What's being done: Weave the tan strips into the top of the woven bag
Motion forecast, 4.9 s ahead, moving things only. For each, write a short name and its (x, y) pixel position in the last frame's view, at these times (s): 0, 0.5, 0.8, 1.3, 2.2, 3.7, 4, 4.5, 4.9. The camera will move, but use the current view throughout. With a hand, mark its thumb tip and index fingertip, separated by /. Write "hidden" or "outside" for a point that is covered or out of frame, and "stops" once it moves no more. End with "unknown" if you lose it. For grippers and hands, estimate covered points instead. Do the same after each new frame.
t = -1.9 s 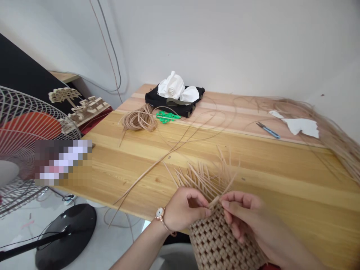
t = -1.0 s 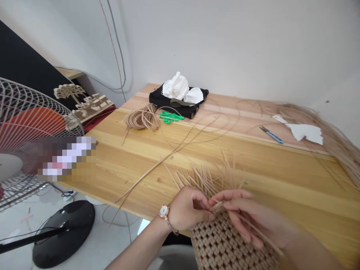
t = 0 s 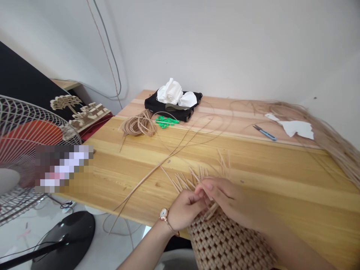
left hand: (212, 199)/(203, 216) (205, 198)/(197, 215) (203, 198)/(200, 216) (202, 199)/(200, 216) (203, 200)/(200, 217) stops
right hand: (204, 181)/(202, 200) (210, 205)/(217, 203) (210, 207)/(216, 204) (210, 207)/(221, 209) (211, 206)/(219, 215) (209, 210)/(212, 211) (209, 213)/(214, 215) (215, 205)/(216, 216) (212, 202)/(213, 210)

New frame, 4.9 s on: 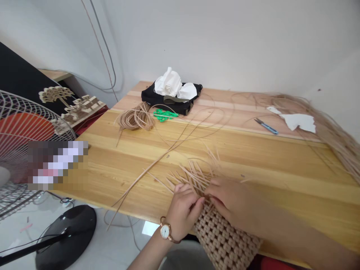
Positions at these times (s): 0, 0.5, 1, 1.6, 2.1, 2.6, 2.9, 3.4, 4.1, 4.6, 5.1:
tan woven bag: (226, 231) (233, 234) (232, 239) (229, 236) (229, 238) (229, 240) (226, 237) (231, 233) (225, 240) (232, 236) (234, 233)
left hand: (203, 197)/(200, 210) (200, 197)/(200, 209) (198, 198)/(200, 212) (210, 212)/(208, 223) (202, 204)/(202, 215) (200, 204)/(199, 214) (194, 209)/(186, 219) (214, 215)/(214, 218) (216, 211)/(213, 211) (216, 210)/(214, 214) (214, 212)/(214, 216)
right hand: (213, 197)/(214, 205) (209, 215)/(213, 217) (215, 215)/(215, 221) (217, 205)/(218, 211) (209, 213)/(215, 221) (214, 216)/(214, 226) (228, 205)/(220, 210) (237, 192)/(237, 203) (216, 203)/(213, 211) (217, 209)/(227, 214) (217, 212)/(219, 209)

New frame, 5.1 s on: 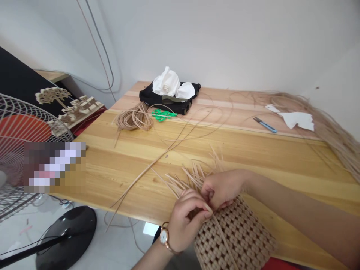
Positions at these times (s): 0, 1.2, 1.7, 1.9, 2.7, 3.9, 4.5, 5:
tan woven bag: (232, 232) (231, 231) (232, 235) (231, 235) (222, 240) stops
left hand: (212, 212)/(212, 216) (206, 206)/(207, 211) (207, 213)/(212, 220) (208, 214)/(210, 221) (208, 209)/(210, 213) (207, 212)/(210, 212) (216, 217)/(211, 215) (214, 214)/(209, 213)
right hand: (215, 212)/(217, 209) (211, 205)/(210, 204) (210, 199)/(207, 200) (208, 199)/(203, 186) (219, 218)/(215, 224) (217, 208)/(214, 212) (225, 224)/(224, 226) (231, 219)/(228, 228)

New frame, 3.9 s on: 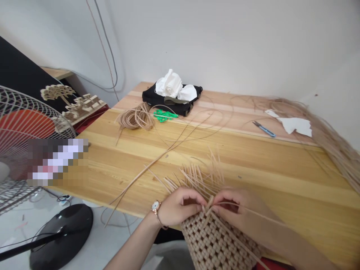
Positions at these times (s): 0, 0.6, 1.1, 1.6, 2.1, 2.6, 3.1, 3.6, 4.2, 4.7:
tan woven bag: (218, 237) (218, 239) (219, 240) (223, 239) (225, 238) (227, 241) (229, 242) stops
left hand: (205, 211)/(208, 211) (214, 216)/(209, 214) (212, 214)/(208, 213) (214, 214)/(210, 212) (217, 219)/(213, 219) (222, 223)/(213, 222) (221, 224)/(211, 224) (219, 226)/(213, 225) (213, 205)/(205, 220) (209, 202)/(207, 221)
right hand: (215, 208)/(212, 211) (222, 224)/(221, 226) (228, 220)/(225, 228) (226, 215)/(223, 217) (216, 210)/(213, 205) (218, 217)/(215, 215) (218, 210)/(209, 215) (212, 203)/(198, 190) (211, 204)/(213, 201) (216, 208)/(219, 207)

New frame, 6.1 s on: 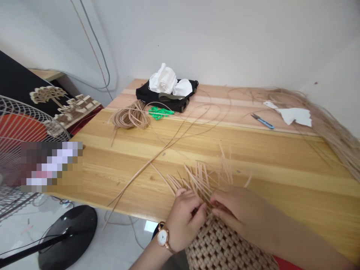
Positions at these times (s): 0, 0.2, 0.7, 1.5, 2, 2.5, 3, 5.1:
tan woven bag: (227, 240) (226, 241) (219, 242) (219, 248) (215, 253) (213, 254) (214, 254) (220, 229)
left hand: (204, 204)/(203, 218) (203, 202)/(203, 216) (197, 209)/(195, 224) (198, 215)/(199, 230) (195, 213)/(200, 230) (193, 210)/(195, 225) (211, 241)/(207, 243) (205, 201)/(203, 204)
right hand: (218, 207)/(218, 214) (212, 211)/(214, 216) (223, 213)/(220, 223) (212, 228)/(211, 235) (220, 235)/(207, 238) (219, 236)/(210, 245) (219, 236)/(209, 241) (210, 198)/(210, 205)

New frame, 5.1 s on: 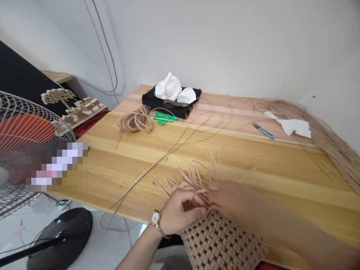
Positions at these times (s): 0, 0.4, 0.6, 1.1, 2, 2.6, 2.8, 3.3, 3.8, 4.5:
left hand: (207, 208)/(205, 210) (208, 213)/(206, 216) (191, 197)/(185, 181) (209, 211)/(211, 213) (212, 208)/(210, 211) (207, 212)/(212, 216) (206, 213)/(211, 216) (205, 206)/(203, 213) (203, 214)/(203, 220) (206, 211)/(207, 209)
right hand: (212, 205)/(212, 212) (217, 201)/(219, 207) (227, 198)/(221, 205) (230, 188)/(225, 190) (210, 196)/(206, 200) (206, 213)/(211, 211) (206, 213)/(207, 210) (211, 205)/(211, 207) (207, 199)/(203, 200) (213, 204)/(217, 205)

